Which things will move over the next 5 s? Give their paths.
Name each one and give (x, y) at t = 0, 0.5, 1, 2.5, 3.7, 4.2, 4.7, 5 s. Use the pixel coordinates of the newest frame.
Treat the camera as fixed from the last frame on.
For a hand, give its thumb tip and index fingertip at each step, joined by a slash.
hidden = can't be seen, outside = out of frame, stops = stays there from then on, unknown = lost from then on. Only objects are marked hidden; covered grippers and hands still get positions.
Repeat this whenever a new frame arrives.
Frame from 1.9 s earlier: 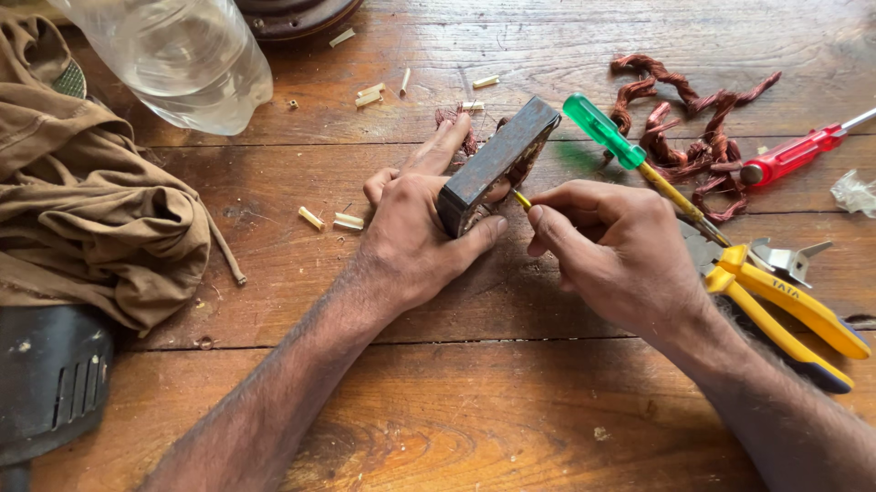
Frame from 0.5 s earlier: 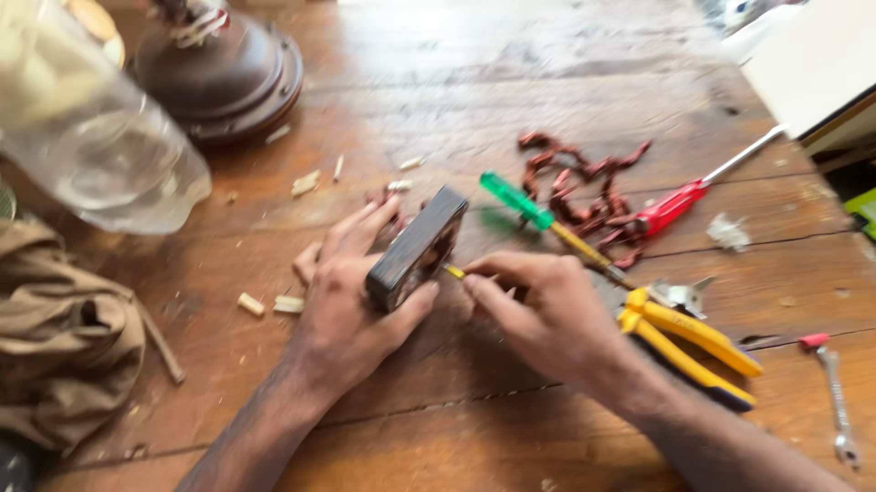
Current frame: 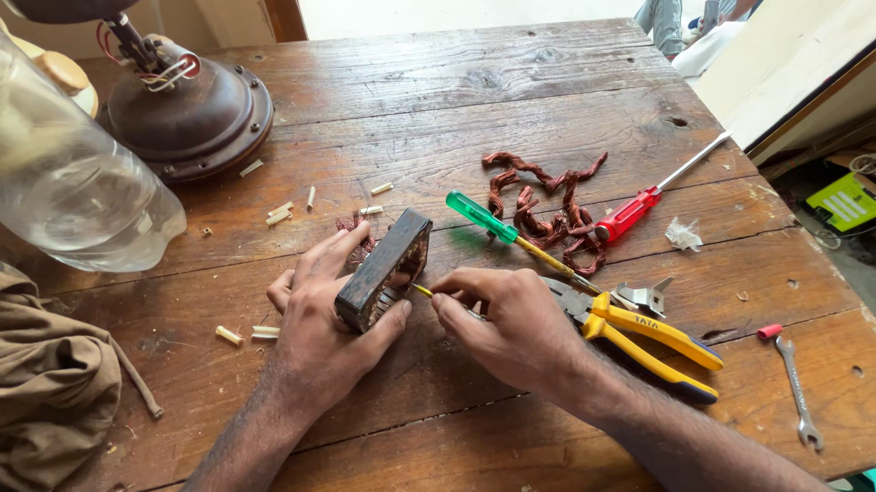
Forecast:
small yellow tester screwdriver: (431, 295) (433, 294) (438, 295) (425, 291) (429, 300) (423, 302) (411, 288) (473, 274)
left hand: (403, 316)/(404, 279) (402, 318)/(403, 279) (403, 319)/(394, 278) (406, 330)/(390, 280) (413, 348)/(393, 296) (402, 342)/(387, 284) (388, 338)/(379, 278) (332, 288)/(357, 242)
right hand: (443, 301)/(432, 290) (441, 301)/(433, 289) (441, 302)/(435, 289) (436, 315)/(436, 298) (436, 317)/(428, 300) (427, 318)/(420, 308) (420, 310)/(410, 299) (453, 284)/(454, 267)

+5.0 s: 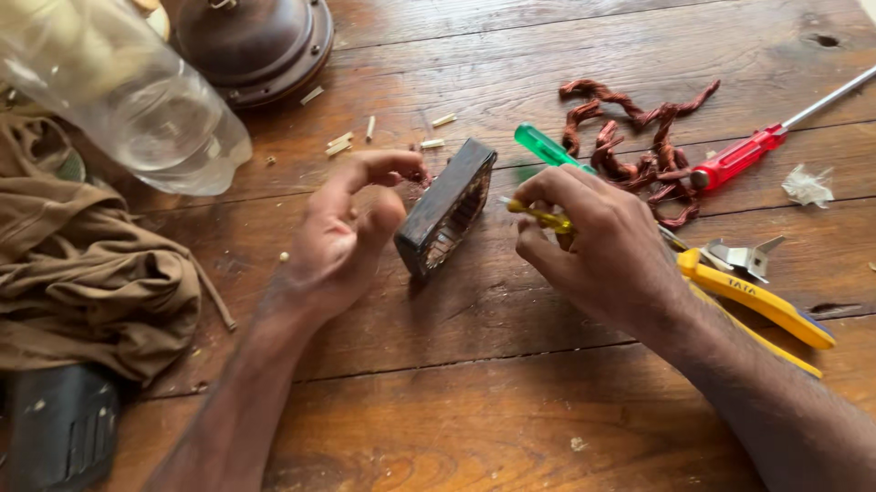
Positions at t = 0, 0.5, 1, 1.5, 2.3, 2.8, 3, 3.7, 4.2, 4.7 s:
dark metal motor stator core: (446, 208) (452, 201) (460, 196) (462, 193) (460, 190) (462, 193) (462, 195) (451, 201) stops
small yellow tester screwdriver: (543, 217) (518, 243) (495, 238) hidden hidden (496, 221) (542, 235) (512, 269) (510, 265) (497, 258)
left hand: (394, 219)/(420, 175) (462, 216)/(446, 176) (459, 188)/(449, 171) (459, 188)/(453, 166) (455, 182)/(449, 161) (457, 185)/(453, 161) (427, 178)/(423, 165) (408, 207)/(436, 174) (412, 206)/(435, 165) (401, 196)/(428, 176)
right hand: (519, 227)/(522, 209) (491, 231)/(481, 207) (487, 230)/(471, 205) (501, 202)/(492, 186) (486, 202)/(507, 197) (489, 200)/(498, 188) (513, 218)/(513, 192) (490, 276)/(462, 207) (494, 266)/(464, 204) (487, 260)/(458, 193)

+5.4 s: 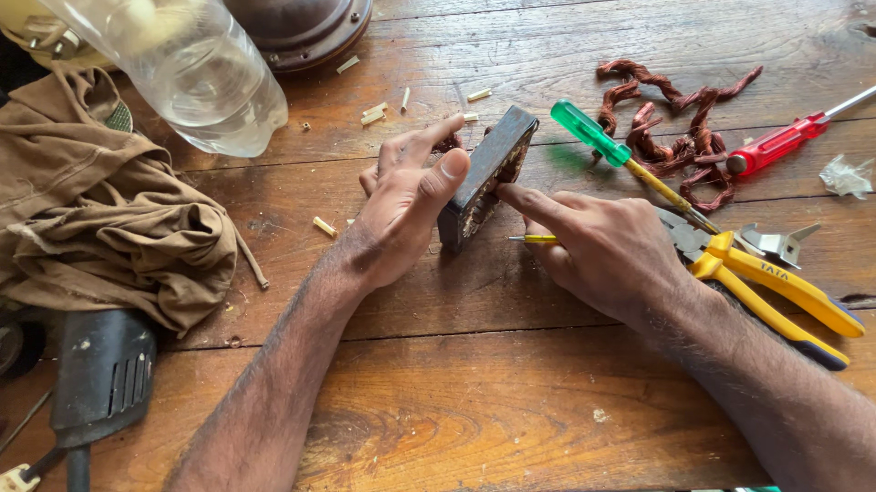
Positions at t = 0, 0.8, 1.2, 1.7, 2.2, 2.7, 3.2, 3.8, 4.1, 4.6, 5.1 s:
small yellow tester screwdriver: (543, 239) (570, 220) (552, 225) (565, 203) (560, 213) (556, 214) (554, 211) (555, 217) (551, 216) (533, 208) (533, 206)
left hand: (444, 172)/(466, 188) (452, 171)/(457, 161) (485, 198)/(473, 175) (485, 181)/(470, 158) (442, 158)/(466, 116) (450, 161)/(487, 160) (446, 152)/(460, 112) (444, 159)/(485, 170) (448, 156)/(466, 130) (446, 157)/(474, 141) (443, 156)/(482, 170)
right hand: (539, 244)/(497, 180) (538, 206)/(519, 170) (528, 218)/(507, 180) (545, 226)/(534, 188) (537, 218)/(531, 201) (535, 217)/(529, 197) (533, 212)/(526, 195) (543, 215)/(536, 206) (543, 209)/(537, 208) (534, 205)/(534, 204) (538, 205)/(532, 203)

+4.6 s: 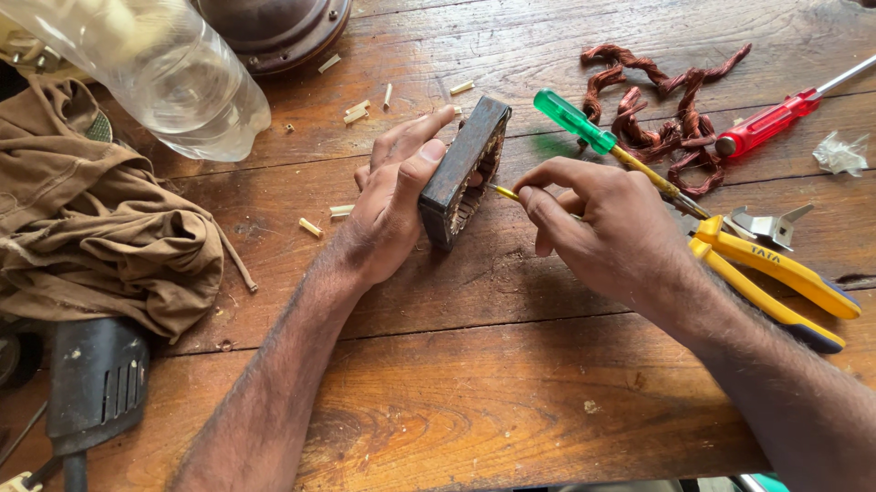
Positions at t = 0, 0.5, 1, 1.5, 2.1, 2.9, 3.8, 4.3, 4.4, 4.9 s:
small yellow tester screwdriver: (521, 200) (521, 197) (535, 201) (545, 201) (508, 197) (540, 211) (511, 196) (538, 205) stops
left hand: (428, 151)/(460, 134) (425, 151)/(470, 163) (432, 149)/(454, 133) (429, 151)/(459, 149) (432, 153)/(456, 132) (433, 150)/(443, 110) (432, 151)/(437, 108) (430, 151)/(441, 116) (431, 149)/(439, 107) (429, 152)/(449, 129)
right hand: (522, 197)/(522, 196) (525, 196)/(520, 194) (522, 195)/(518, 187) (529, 190)/(524, 182) (516, 193)/(508, 195) (518, 201)/(514, 190) (516, 198)/(513, 195) (526, 200)/(522, 197) (524, 200)/(520, 195) (512, 197)/(504, 181)

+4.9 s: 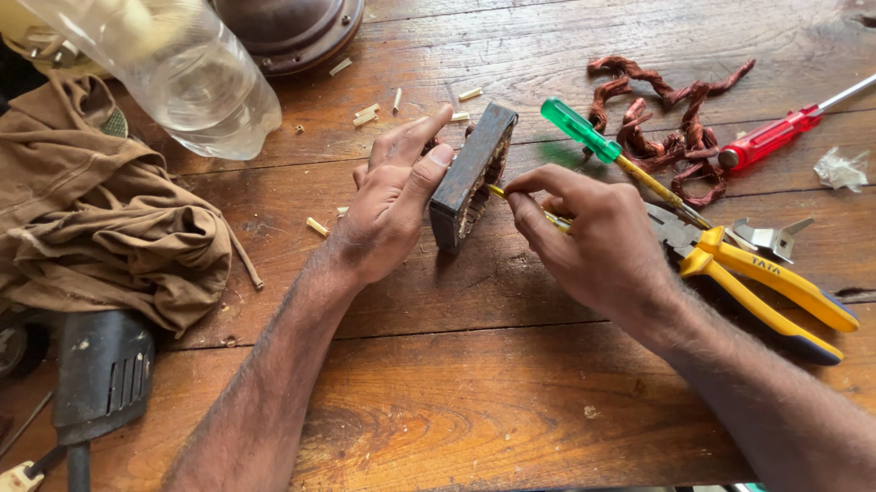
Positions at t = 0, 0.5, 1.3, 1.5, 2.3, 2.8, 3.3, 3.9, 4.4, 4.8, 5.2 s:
small yellow tester screwdriver: (539, 210) (562, 188) (548, 202) (545, 203) (540, 205) (566, 189) (552, 203) (551, 201) (550, 198) (560, 194) (549, 199)
left hand: (437, 157)/(456, 135) (445, 186)/(445, 166) (476, 178)/(465, 160) (471, 196)/(469, 178) (464, 202)/(484, 191) (456, 190)/(472, 169) (466, 200)/(471, 183) (468, 193)/(474, 186) (460, 195)/(470, 177) (460, 192)/(465, 165) (461, 195)/(465, 193)
right hand: (517, 203)/(510, 187) (535, 180)/(540, 167) (529, 213)/(526, 190) (532, 217)/(527, 195) (526, 219)/(520, 198) (544, 193)/(541, 181) (534, 206)/(533, 191) (532, 206)/(531, 186) (531, 203)/(527, 183) (538, 198)/(536, 181) (529, 206)/(528, 186)

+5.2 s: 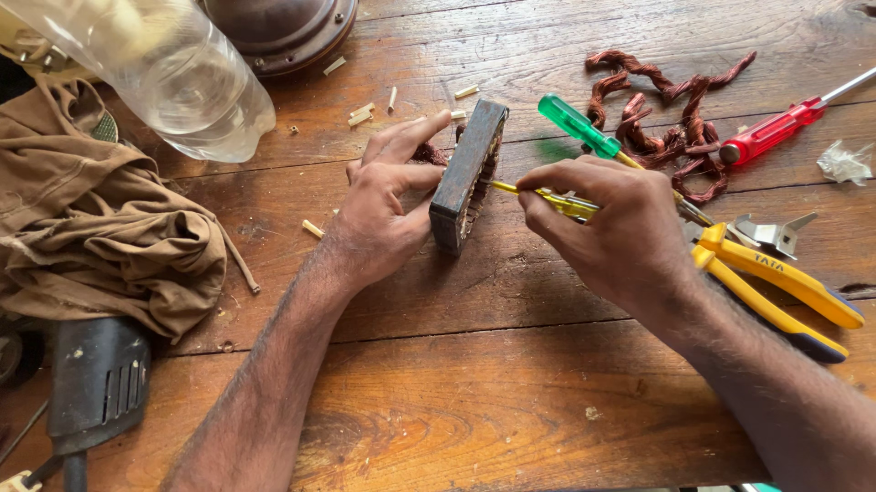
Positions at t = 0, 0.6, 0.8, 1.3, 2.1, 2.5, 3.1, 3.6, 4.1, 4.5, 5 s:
small yellow tester screwdriver: (547, 197) (549, 196) (551, 194) (544, 196) (560, 181) (549, 194) (549, 198) (549, 200) (547, 196) (545, 192) (564, 189)
left hand: (459, 194)/(462, 192) (454, 193)/(461, 165) (459, 194)/(466, 169) (460, 196)/(470, 173) (486, 201)/(473, 177) (473, 184)/(460, 160) (475, 197)/(467, 174) (466, 199)/(465, 195) (470, 203)/(482, 189) (449, 194)/(469, 187) (458, 199)/(470, 184)
right hand: (527, 205)/(526, 185) (528, 200)/(525, 186) (531, 197)/(530, 183) (521, 201)/(518, 179) (539, 182)/(538, 168) (530, 195)/(529, 181) (529, 201)/(528, 185) (528, 200)/(530, 185) (526, 199)/(528, 184) (524, 193)/(521, 179) (543, 191)/(545, 178)

